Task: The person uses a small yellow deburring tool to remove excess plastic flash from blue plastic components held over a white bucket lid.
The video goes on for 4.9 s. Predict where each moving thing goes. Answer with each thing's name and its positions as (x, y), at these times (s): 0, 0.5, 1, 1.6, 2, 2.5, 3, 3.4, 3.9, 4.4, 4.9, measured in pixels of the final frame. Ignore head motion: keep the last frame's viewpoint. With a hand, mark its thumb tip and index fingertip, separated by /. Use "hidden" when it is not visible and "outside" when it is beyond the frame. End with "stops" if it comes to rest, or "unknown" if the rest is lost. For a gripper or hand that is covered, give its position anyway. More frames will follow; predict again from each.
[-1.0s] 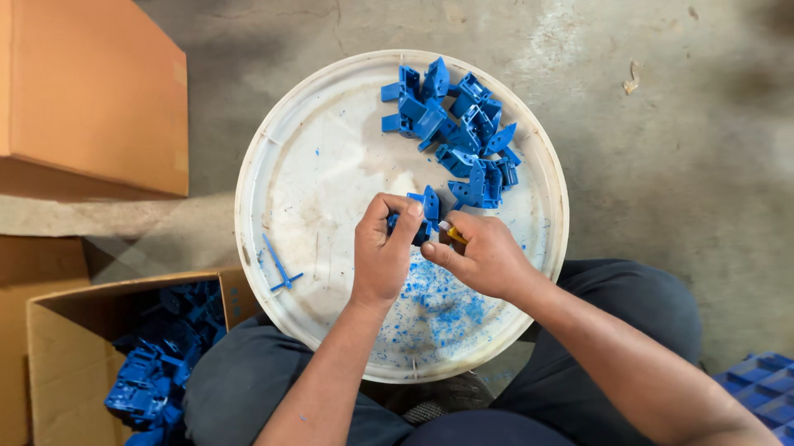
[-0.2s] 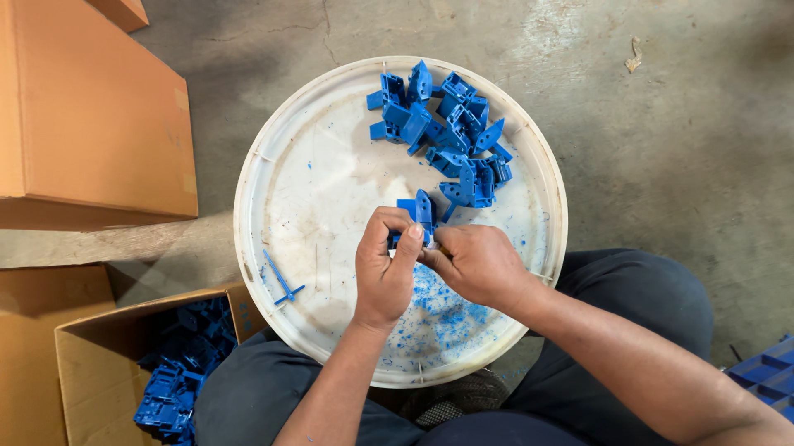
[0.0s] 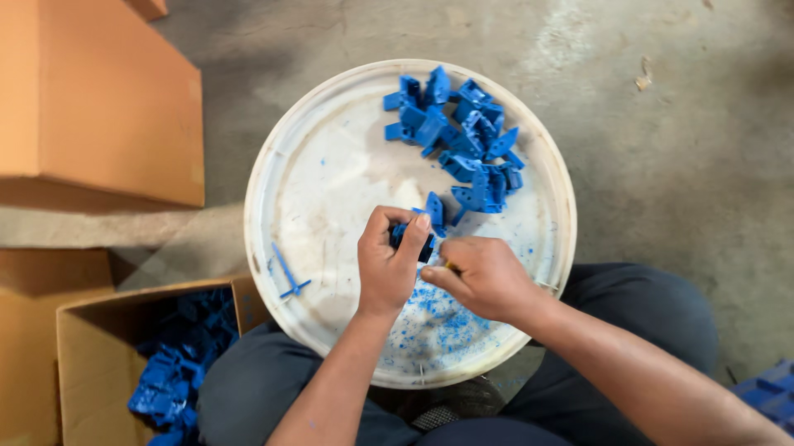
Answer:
blue plastic housing: (413, 237) (413, 244) (415, 244) (417, 245) (411, 231) (422, 247) stops
small yellow deburring tool: (448, 264) (435, 256) (436, 257) (437, 255) (453, 227) (452, 244) (449, 250) (446, 253) stops
left hand: (423, 218)/(415, 227) (403, 203)/(407, 231) (409, 204)/(410, 233) (411, 206)/(408, 236) (424, 213)/(414, 223) (426, 212)/(420, 239) (429, 215)/(422, 241) (429, 213)/(420, 241) (424, 209)/(417, 237) (422, 204)/(412, 235) (421, 202)/(411, 235)
right hand: (427, 272)/(454, 269) (435, 259)/(430, 251) (432, 262)/(430, 251) (433, 256)/(433, 244) (454, 234)/(442, 219) (421, 290)/(445, 244) (422, 298)/(449, 252) (417, 299)/(448, 256) (413, 292)/(448, 267) (414, 288)/(446, 260) (413, 288)/(444, 260)

